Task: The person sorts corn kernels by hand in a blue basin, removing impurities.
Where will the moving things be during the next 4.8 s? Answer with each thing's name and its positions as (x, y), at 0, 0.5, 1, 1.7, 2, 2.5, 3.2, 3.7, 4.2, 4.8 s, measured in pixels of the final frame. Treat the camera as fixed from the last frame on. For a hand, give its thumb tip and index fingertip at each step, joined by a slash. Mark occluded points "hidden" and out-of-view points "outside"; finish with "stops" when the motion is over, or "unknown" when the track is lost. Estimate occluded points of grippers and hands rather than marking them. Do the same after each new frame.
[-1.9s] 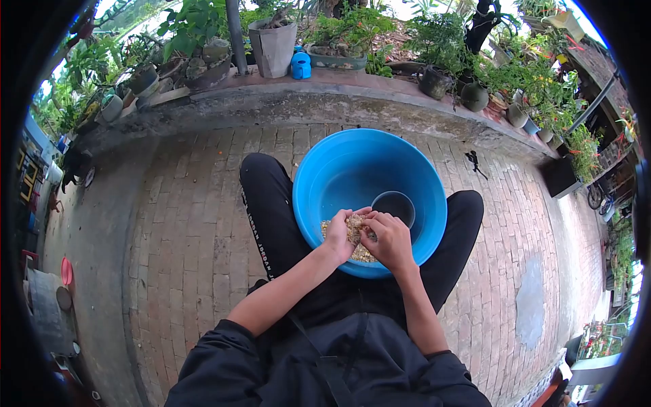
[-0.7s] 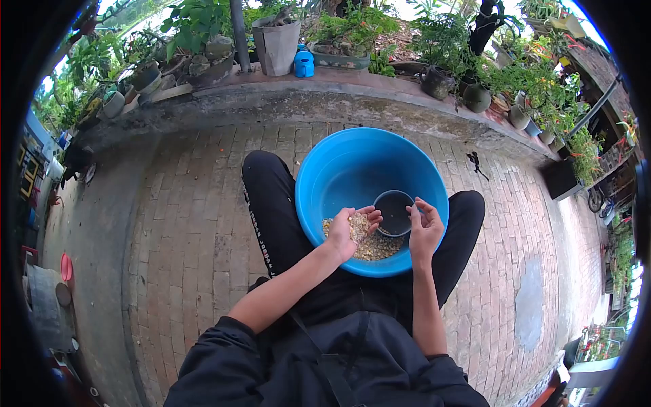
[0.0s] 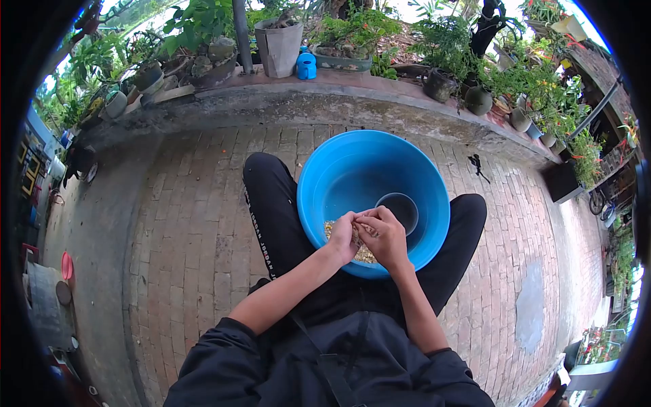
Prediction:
right hand: (360, 226)/(359, 218) (357, 229)/(357, 222) (374, 227)/(381, 225) (387, 223)/(389, 218) (368, 230)/(369, 222) (366, 233)/(368, 225) (368, 236)/(369, 229) (366, 232)/(369, 226) (368, 236)/(370, 228) (375, 230)/(378, 226)

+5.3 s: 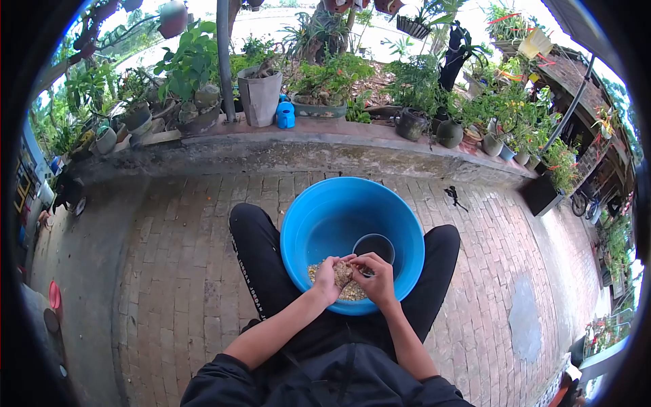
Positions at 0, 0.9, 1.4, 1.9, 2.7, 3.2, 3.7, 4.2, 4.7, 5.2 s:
right hand: (354, 269)/(353, 261) (353, 268)/(352, 261) (348, 272)/(348, 266) (348, 271)/(345, 262) (349, 273)/(348, 266) (350, 271)/(349, 264) (383, 249)/(385, 248) (360, 269)/(361, 263) (351, 279)/(351, 270) (357, 272)/(358, 268)

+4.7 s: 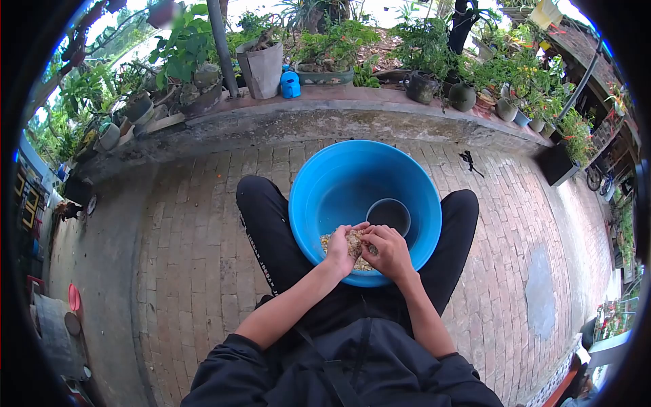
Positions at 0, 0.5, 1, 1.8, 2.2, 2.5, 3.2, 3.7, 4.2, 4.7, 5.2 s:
right hand: (366, 248)/(365, 239) (371, 241)/(373, 236) (363, 240)/(360, 234) (362, 237)/(361, 232) (363, 237)/(362, 232) (368, 234)/(366, 234) (397, 213)/(399, 211) (368, 237)/(367, 230) (358, 240)/(360, 233) stops

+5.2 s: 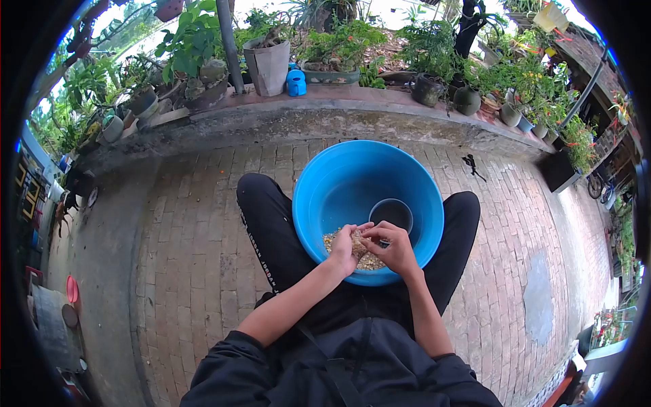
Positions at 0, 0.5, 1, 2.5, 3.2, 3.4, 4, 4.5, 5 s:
right hand: (366, 243)/(366, 236) (375, 242)/(374, 236) (373, 246)/(374, 241) (370, 253)/(369, 243) (362, 250)/(361, 242) (362, 253)/(361, 243) (360, 254)/(361, 244) (389, 233)/(390, 225) (394, 230)/(393, 221)

